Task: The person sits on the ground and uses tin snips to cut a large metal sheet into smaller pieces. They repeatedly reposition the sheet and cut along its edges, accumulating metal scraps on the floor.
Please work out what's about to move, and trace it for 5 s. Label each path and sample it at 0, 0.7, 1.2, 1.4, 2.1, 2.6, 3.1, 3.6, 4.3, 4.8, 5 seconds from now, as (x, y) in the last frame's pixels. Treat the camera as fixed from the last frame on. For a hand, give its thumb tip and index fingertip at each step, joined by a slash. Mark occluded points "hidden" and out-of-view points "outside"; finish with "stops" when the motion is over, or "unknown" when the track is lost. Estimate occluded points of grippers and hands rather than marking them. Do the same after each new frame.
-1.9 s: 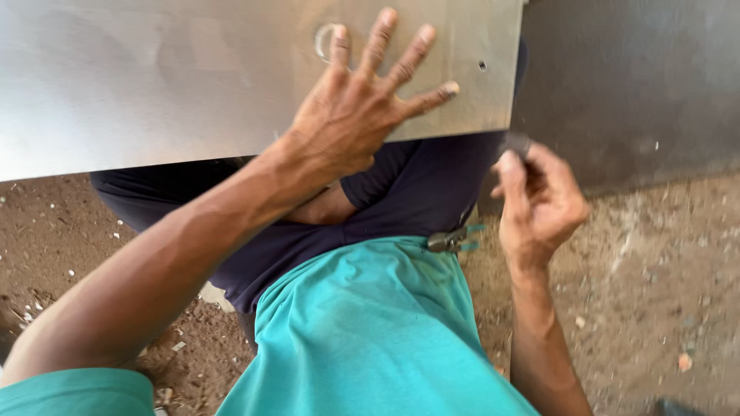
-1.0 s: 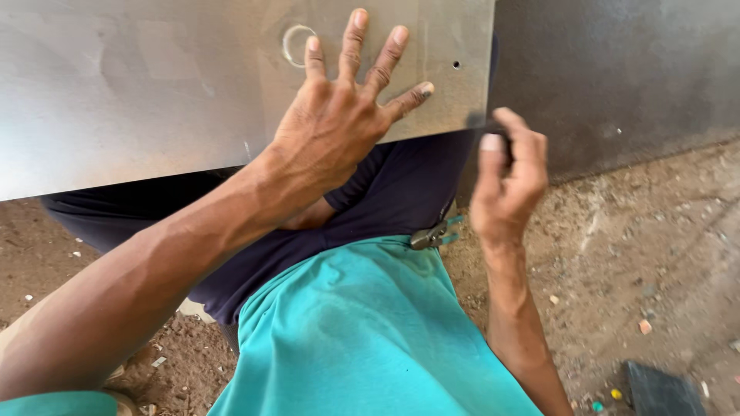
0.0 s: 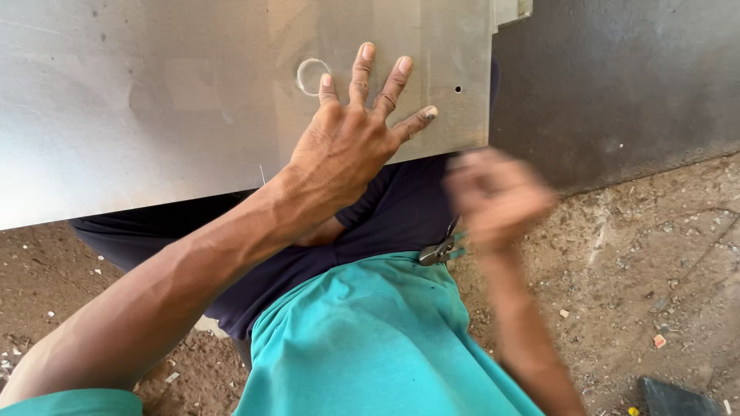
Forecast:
large metal sheet: (243, 95) (216, 122) (147, 188) (122, 201) (122, 201) (122, 201) (122, 201) (144, 190) (137, 205) (134, 199) (168, 157)
tin snips with teal handles: (439, 252) (434, 247) (438, 249) (361, 279) (297, 368) (280, 363) (234, 304) (327, 175) (292, 198) (318, 186) (367, 198)
small dark notched metal gauge: (451, 170) (431, 176) stops
left hand: (374, 148)/(433, 108) (366, 151)/(374, 143) (189, 245)/(200, 232) (224, 325)/(250, 289) (296, 344)/(333, 358) (281, 333)/(317, 353) (231, 353)/(243, 296) (224, 249)/(241, 228) (231, 241)/(231, 210) (201, 212)/(220, 193) (280, 154)/(302, 147)
right hand: (462, 152)/(463, 149) (436, 255)/(439, 223) (452, 280)/(445, 267) (376, 316)/(370, 298) (336, 301)/(326, 289) (326, 292)/(319, 279) (358, 313)/(357, 305) (404, 199)/(386, 193) (364, 219)/(358, 205) (364, 233)/(354, 217) (362, 272)/(350, 244)

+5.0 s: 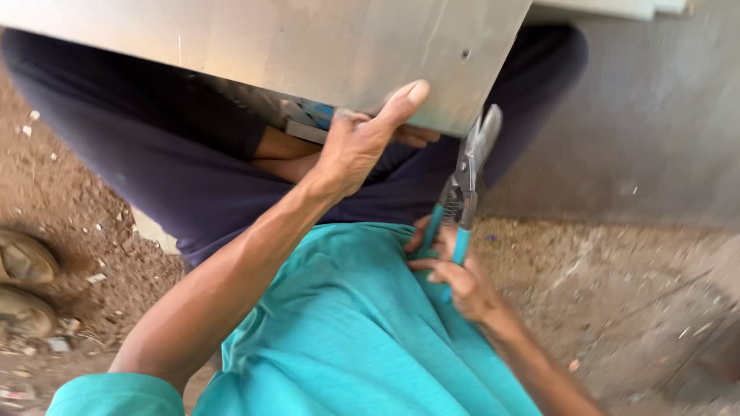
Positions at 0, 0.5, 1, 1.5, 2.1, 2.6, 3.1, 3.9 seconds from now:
large metal sheet: (301, 44) (370, 34) (361, 40) (355, 37) (358, 20) outside outside outside
tin snips with teal handles: (465, 187) (466, 165) (467, 166) (470, 162) (513, 137) (503, 181) (490, 179) (550, 224)
blue and white metal strip: hidden hidden hidden hidden (550, 87) (550, 87) (550, 87) (506, 188)
left hand: (413, 100)/(421, 96) (461, 88)/(464, 82) (452, 95)/(447, 94) (456, 111)/(456, 110) (485, 126)/(459, 165) (642, 54)/(688, 36) (455, 158)/(446, 141) (500, 209)/(521, 186)
right hand: (432, 264)/(417, 224) (430, 250)/(420, 204) (424, 224)/(418, 214) (423, 216)/(416, 210) (481, 198)/(474, 198) (466, 244)/(463, 238) (482, 232)/(481, 224) (494, 242)/(497, 237)

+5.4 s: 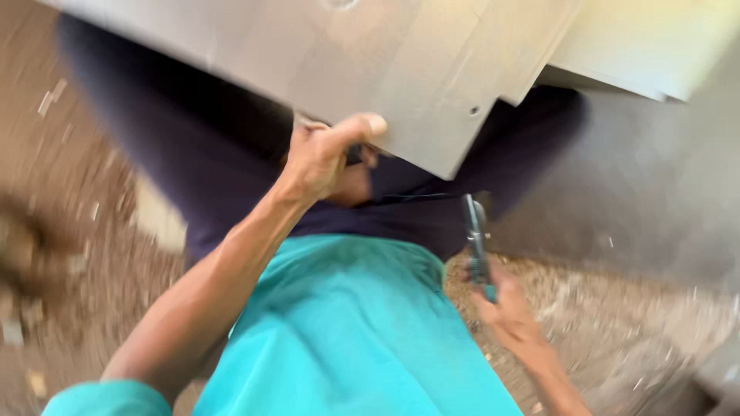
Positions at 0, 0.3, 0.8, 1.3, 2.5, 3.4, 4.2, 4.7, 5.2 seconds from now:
large metal sheet: (347, 58) (312, 63) (306, 68) (309, 64) (355, 27) (386, 64) (344, 37) (321, 28) (386, 37)
tin snips with teal handles: (478, 245) (432, 171) (405, 152) (412, 150) (470, 166) (431, 161) (474, 162) (508, 157) (509, 196)
left hand: (381, 111)/(380, 114) (338, 147)/(325, 110) (328, 137)/(311, 88) (329, 147)/(330, 117) (485, 99)/(482, 91) (368, 75)/(375, 71) (478, 82)/(481, 80) (491, 81)/(489, 80) (513, 101)/(512, 91)
right hand: (472, 282)/(463, 253) (467, 227)/(448, 204) (455, 199)/(439, 187) (454, 183)/(456, 183) (433, 224)/(426, 213) (439, 226)/(426, 206) (424, 225)/(419, 193) (485, 213)/(492, 201) (475, 256)/(469, 241)

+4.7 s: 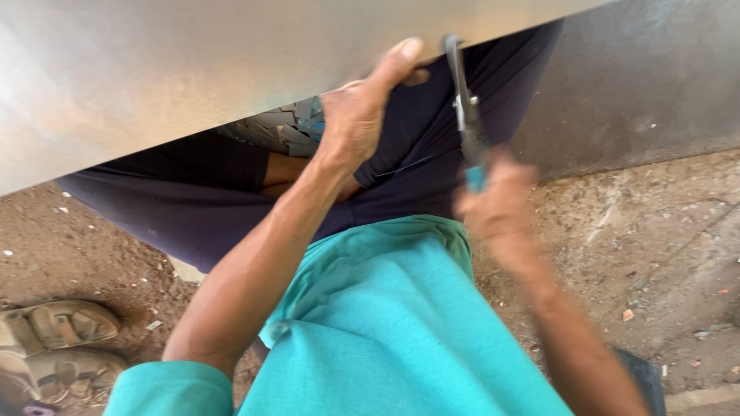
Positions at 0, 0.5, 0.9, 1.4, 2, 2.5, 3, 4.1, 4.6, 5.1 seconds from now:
large metal sheet: (220, 64) (300, 43) (281, 29) (161, 117) (173, 118) (171, 151) (138, 155) (189, 149) (192, 131) (267, 90)
tin snips with teal handles: (467, 118) (481, 157) (496, 103) (318, 156) (308, 122) (338, 124) (366, 107) (430, 225) stops
small dark notched metal gauge: (468, 151) (468, 151) (468, 151) (468, 151) (468, 151) (468, 151) (468, 151) (468, 151) (468, 151) (461, 66)
left hand: (416, 50)/(419, 47) (446, 62)/(445, 51) outside/(2, 162) (187, 118)/(196, 101) (171, 147)/(184, 134) (295, 89)/(298, 80) (268, 59)/(286, 60) (134, 292)/(128, 280) (232, 214)/(228, 227) (342, 147)/(358, 159)
right hand: (464, 182)/(468, 167) (470, 226)/(460, 212) (525, 149)/(503, 128) (396, 200)/(373, 188) (383, 148)/(380, 148) (365, 213)/(357, 202) (432, 150)/(432, 132) (333, 108)/(355, 131) (450, 113)/(478, 113) (467, 102)/(469, 89)

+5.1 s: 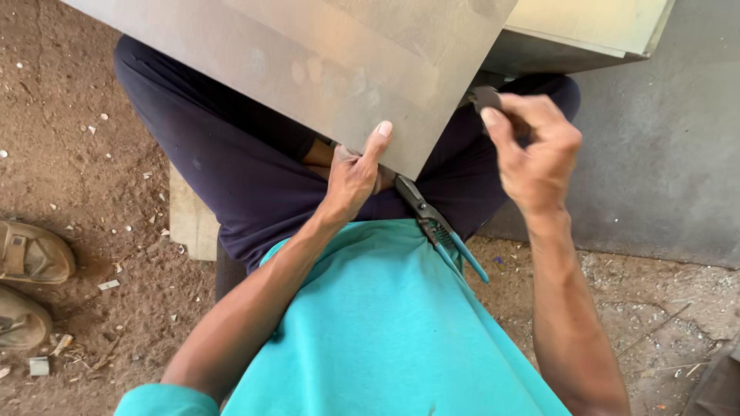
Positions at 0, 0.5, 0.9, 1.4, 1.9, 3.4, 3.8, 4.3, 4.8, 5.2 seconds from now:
large metal sheet: (335, 60) (344, 62) (326, 52) (316, 35) (320, 45) (393, 35) (386, 50) (301, 44) (257, 32) (261, 30)
tin snips with teal handles: (437, 226) (437, 226) (437, 226) (437, 226) (437, 226) (500, 179) (495, 180) (386, 208) (311, 168) (310, 151)
small dark notched metal gauge: (487, 102) (485, 83) (494, 77) (506, 69) hidden (451, 193) stops
left hand: (383, 127)/(387, 147) (385, 129)/(386, 158) (384, 126)/(386, 152) (386, 127)/(388, 154) (383, 125)/(384, 154) (495, 117)/(490, 123) (496, 116)/(492, 120) (209, 83)/(207, 98) (239, 148)/(248, 143) (238, 135)/(250, 136)
right hand: (493, 123)/(497, 113) (481, 95)/(487, 79) (480, 96)/(463, 100) (528, 78)/(503, 65) (469, 150)/(444, 142) (471, 241)/(455, 216) (468, 238)/(455, 231) (418, 262)/(404, 252) (361, 215)/(340, 199) (360, 198)/(350, 195)

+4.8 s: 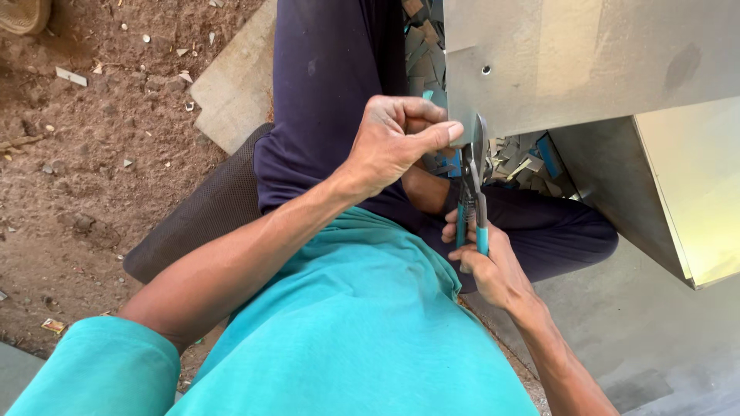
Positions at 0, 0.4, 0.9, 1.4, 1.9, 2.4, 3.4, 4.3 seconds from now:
large metal sheet: (584, 58) (588, 59) (584, 50) (581, 49) (593, 49) (546, 24) (628, 98) (669, 148)
tin snips with teal handles: (473, 187) (486, 169) (500, 138) (506, 152) (532, 221) (489, 147) (588, 238) (601, 268)
silver metal strip: hidden hidden (472, 92) (448, 83) hidden hidden hidden hidden
left hand: (454, 128)/(453, 124) (466, 117)/(463, 120) (469, 129)/(461, 132) (438, 94)/(430, 69) (518, 130)/(515, 104) (424, 76)/(434, 37) (566, 154)/(556, 148) (644, 236)/(637, 228)
right hand: (469, 254)/(451, 218) (477, 238)/(466, 225) (488, 216)/(483, 208) (491, 220)/(487, 214) (504, 269)/(498, 263) (506, 222)/(484, 193) (513, 279)/(497, 249) (525, 281)/(517, 271)

